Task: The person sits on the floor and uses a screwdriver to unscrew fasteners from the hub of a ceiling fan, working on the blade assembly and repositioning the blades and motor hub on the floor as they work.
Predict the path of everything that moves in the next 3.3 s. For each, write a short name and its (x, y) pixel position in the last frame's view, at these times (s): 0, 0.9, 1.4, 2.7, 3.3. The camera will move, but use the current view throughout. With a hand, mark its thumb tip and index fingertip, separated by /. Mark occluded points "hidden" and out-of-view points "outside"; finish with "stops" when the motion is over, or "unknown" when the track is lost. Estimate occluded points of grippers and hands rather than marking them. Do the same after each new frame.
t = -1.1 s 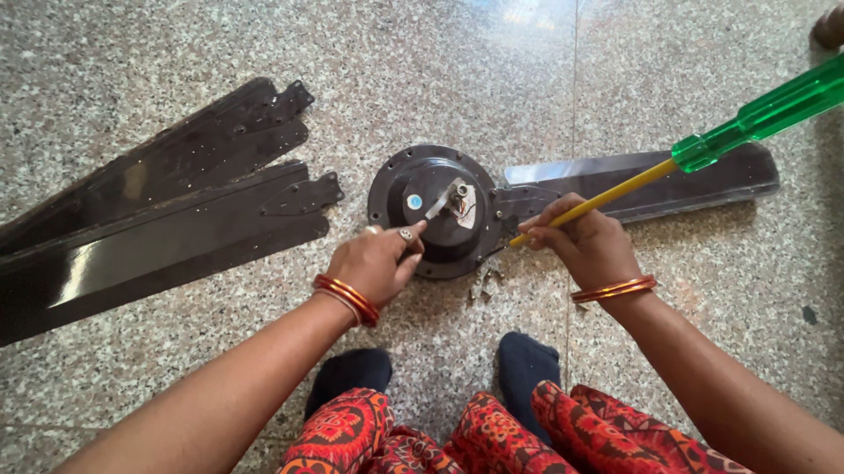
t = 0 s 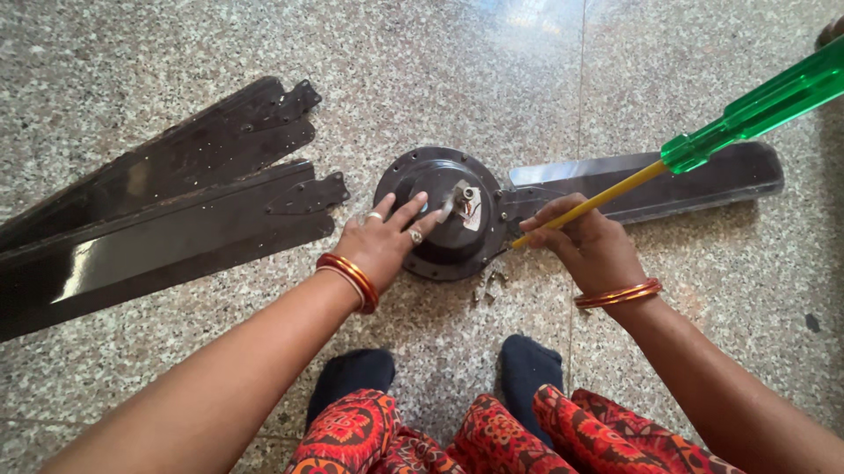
green-handled screwdriver with yellow shaft: (670, 161) (685, 166) (672, 166) (676, 164) (688, 159)
left hand: (394, 254)/(439, 212) (394, 242)/(444, 219) (379, 237)/(431, 204) (403, 241)/(394, 240) (405, 244)/(393, 243)

